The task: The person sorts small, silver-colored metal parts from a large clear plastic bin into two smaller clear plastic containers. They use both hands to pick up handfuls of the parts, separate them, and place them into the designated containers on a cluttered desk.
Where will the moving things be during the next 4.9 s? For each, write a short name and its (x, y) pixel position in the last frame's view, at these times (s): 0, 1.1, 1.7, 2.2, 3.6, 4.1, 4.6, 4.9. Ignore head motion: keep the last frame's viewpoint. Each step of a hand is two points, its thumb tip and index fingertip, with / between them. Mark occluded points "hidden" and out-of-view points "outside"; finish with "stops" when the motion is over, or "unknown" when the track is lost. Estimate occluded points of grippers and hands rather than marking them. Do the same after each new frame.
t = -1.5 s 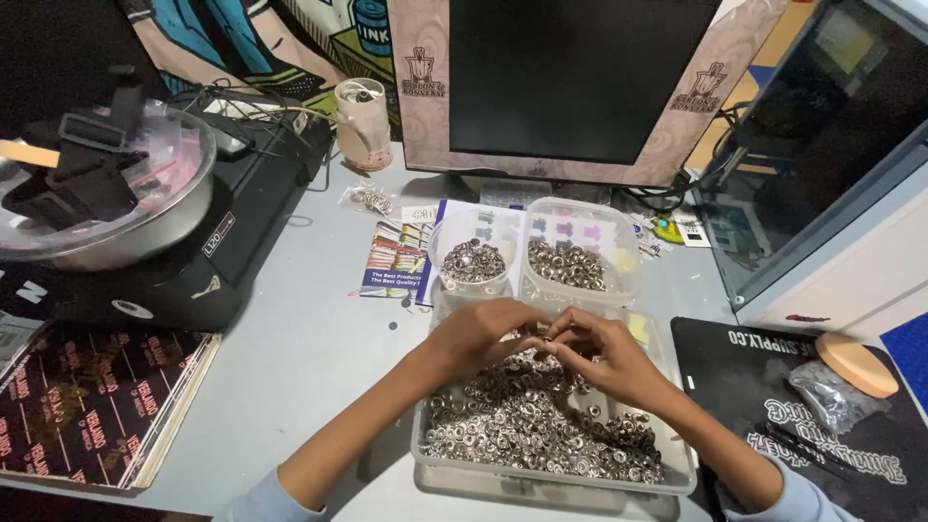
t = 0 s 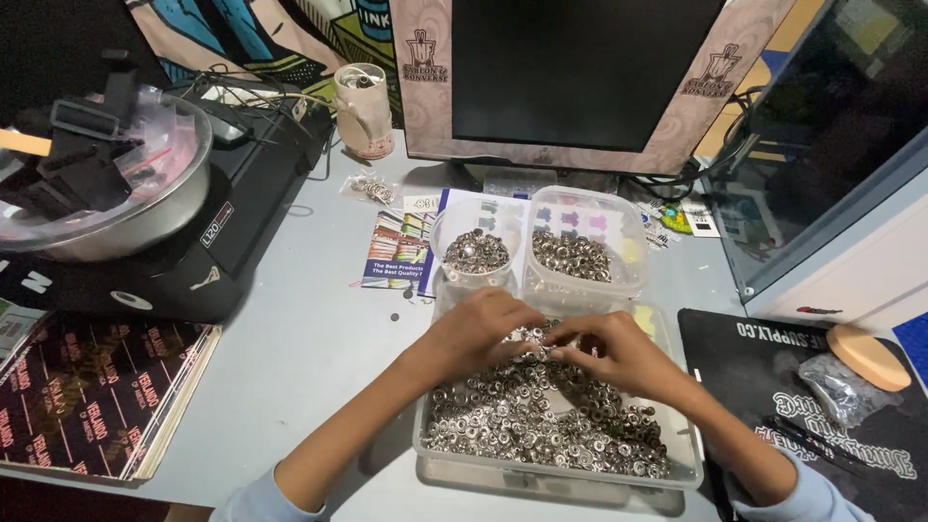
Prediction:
small silver metal part: (542, 342) (521, 323) (470, 259) hidden hidden hidden hidden hidden
small silver metal part: hidden hidden hidden hidden (587, 308) (605, 284) hidden hidden
left hand: (530, 346)/(538, 325) (523, 327)/(527, 325) (491, 312)/(491, 302) (484, 359)/(486, 358) (466, 380)/(476, 368) (455, 404)/(461, 396) (469, 403)/(478, 396) (519, 350)/(528, 343)
right hand: (553, 360)/(543, 346) (545, 357)/(537, 341) (549, 372)/(538, 358) (551, 373)/(540, 366) (601, 318)/(594, 309) (609, 290)/(610, 271) (539, 369)/(525, 358) (534, 377)/(526, 362)

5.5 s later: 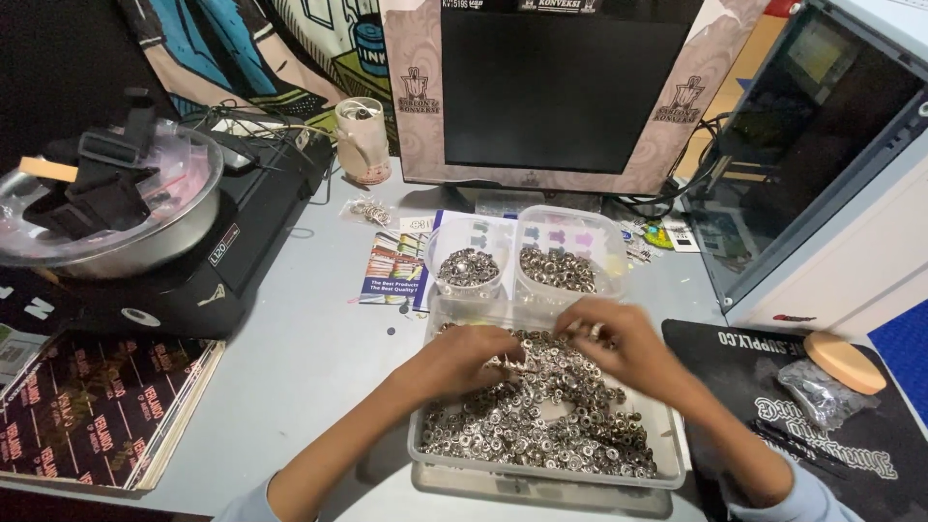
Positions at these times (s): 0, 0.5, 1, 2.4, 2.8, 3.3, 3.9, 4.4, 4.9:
small silver metal part: hidden hidden hidden (525, 365) (468, 277) hidden hidden hidden hidden
small silver metal part: hidden hidden hidden hidden hidden hidden (531, 354) (525, 359) (462, 266)
left hand: (506, 378)/(516, 363) (496, 396)/(502, 393) (496, 383)/(502, 360) (521, 371)/(514, 364) (469, 277)/(462, 281) (484, 290)/(486, 282) (515, 358)/(516, 346) (517, 363)/(518, 356) (455, 274)/(466, 264)
right hand: (570, 338)/(554, 329) (579, 347)/(562, 339) (575, 401)/(570, 396) (538, 370)/(537, 356) (521, 459)/(493, 458) (594, 377)/(577, 377) (543, 355)/(534, 352) (539, 362)/(533, 355) (602, 354)/(588, 349)

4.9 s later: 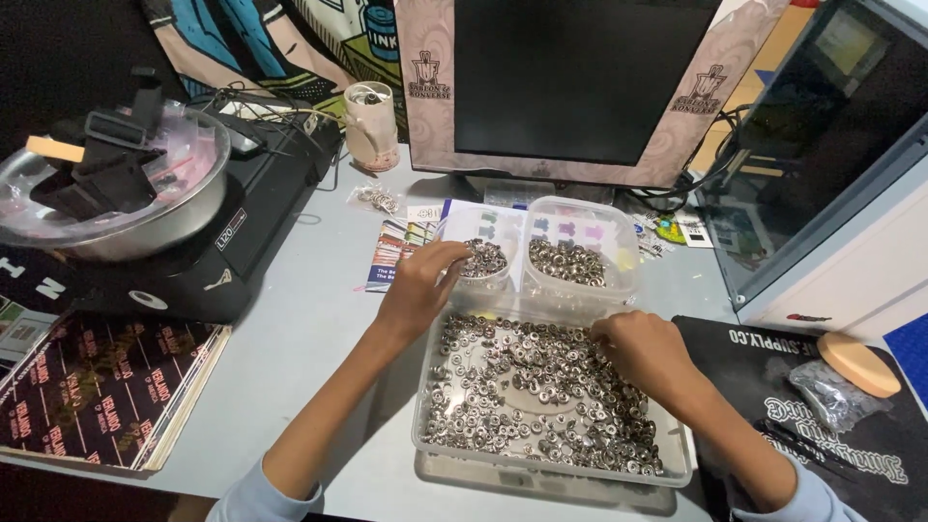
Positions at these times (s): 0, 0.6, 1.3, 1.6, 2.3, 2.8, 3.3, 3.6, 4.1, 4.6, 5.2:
small silver metal part: hidden (557, 372) (526, 361) (584, 361) (593, 310) hidden hidden hidden hidden hidden hidden
small silver metal part: hidden hidden hidden hidden hidden hidden hidden hidden (537, 360) (498, 289) hidden
left hand: (463, 265)/(474, 255) (515, 332)/(528, 329) (520, 363)/(519, 358) (510, 373)/(512, 364) (493, 380)/(501, 364) (494, 374)/(500, 368) (510, 360)/(513, 357) (509, 360)/(513, 359) (530, 363)/(538, 352) (492, 298)/(501, 288) (489, 279)/(501, 256)
right hand: (610, 350)/(596, 344) (562, 367)/(550, 363) (542, 363)/(533, 356) (596, 371)/(585, 364) (601, 319)/(599, 309) (580, 323)/(568, 305) (559, 392)/(536, 380) (564, 378)/(539, 357) (546, 367)/(558, 340) (564, 377)/(560, 363) (572, 390)/(566, 386)

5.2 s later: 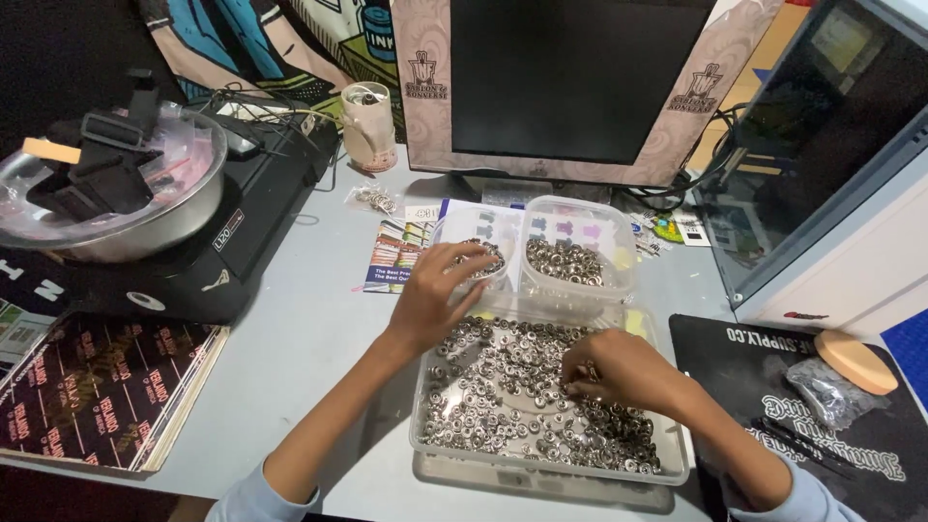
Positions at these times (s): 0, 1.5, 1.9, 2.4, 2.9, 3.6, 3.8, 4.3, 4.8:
small silver metal part: hidden hidden (544, 359) (537, 358) (480, 271) hidden hidden hidden hidden
small silver metal part: hidden hidden hidden hidden hidden (533, 335) (533, 331) (579, 291) hidden
left hand: (487, 279)/(499, 256) (486, 282)/(494, 269) (533, 350)/(546, 337) (529, 363)/(535, 357) (478, 276)/(475, 275) (523, 334)/(525, 331) (524, 332)/(526, 326) (523, 350)/(527, 331) (510, 362)/(510, 347)
right hand: (571, 390)/(565, 385) (566, 393)/(552, 381) (549, 370)/(545, 340) (545, 369)/(542, 332) (535, 416)/(517, 378) (549, 361)/(531, 348) (549, 351)/(535, 335) (582, 306)/(575, 288) (603, 400)/(591, 360)

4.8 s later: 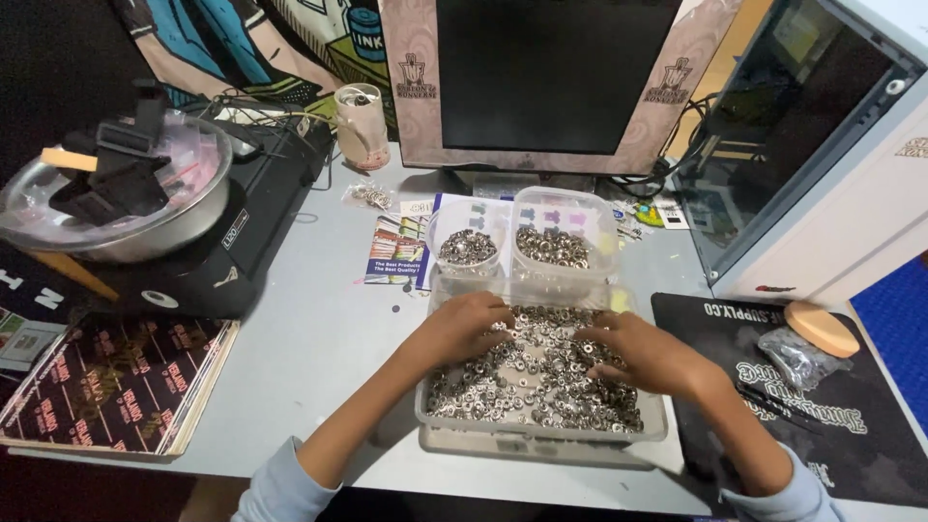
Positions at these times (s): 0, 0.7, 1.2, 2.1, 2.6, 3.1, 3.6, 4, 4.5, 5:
small silver metal part: hidden hidden (522, 331) (468, 258) hidden hidden hidden hidden hidden hidden
small silver metal part: hidden hidden hidden hidden hidden hidden (518, 335) (516, 317) (514, 306) hidden
left hand: (503, 341)/(503, 328) (512, 332)/(516, 322) (516, 328)/(520, 321) (467, 260)/(464, 254) (485, 280)/(498, 267) (514, 350)/(519, 332) (513, 346)/(517, 329) (512, 329)/(514, 305) (509, 308)/(510, 297) (475, 277)/(483, 251)
right hand: (586, 368)/(575, 335) (524, 396)/(522, 390) (523, 346)/(517, 336) (526, 353)/(517, 339) (526, 353)/(527, 347) (528, 360)/(526, 353) (533, 345)/(527, 341) (531, 332)/(524, 320) (525, 324)/(527, 308) (522, 378)/(516, 366)

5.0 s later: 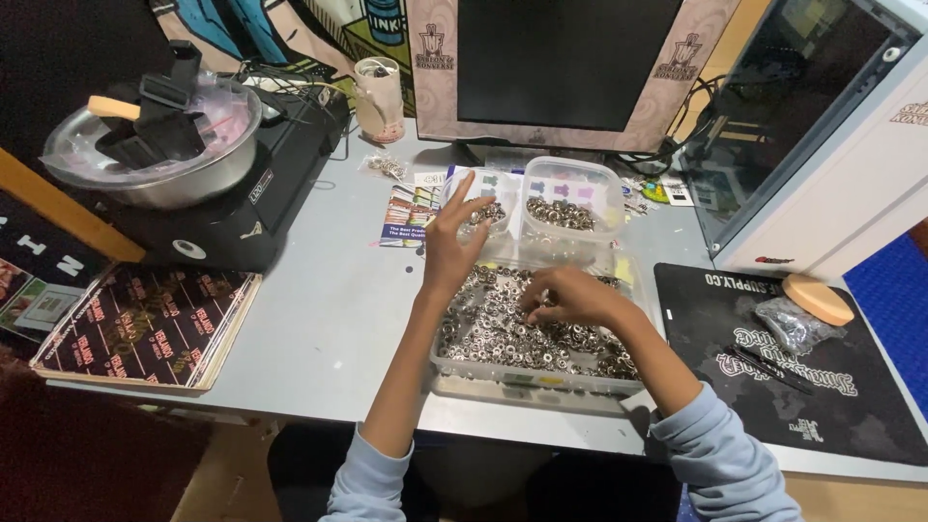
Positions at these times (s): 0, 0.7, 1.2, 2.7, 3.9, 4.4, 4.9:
small silver metal part: hidden (529, 261) (491, 223) hidden hidden hidden hidden
left hand: (486, 227)/(495, 201) (524, 263)/(531, 244) (490, 230)/(493, 216) (487, 224)/(490, 214) (513, 254)/(521, 245) (521, 267)/(527, 259) (528, 286)/(531, 271)
right hand: (529, 325)/(524, 314) (536, 267)/(530, 260) (539, 287)/(527, 282) (520, 307)/(514, 291) (561, 310)/(549, 297) (539, 288)/(531, 282) (541, 286)/(531, 277)

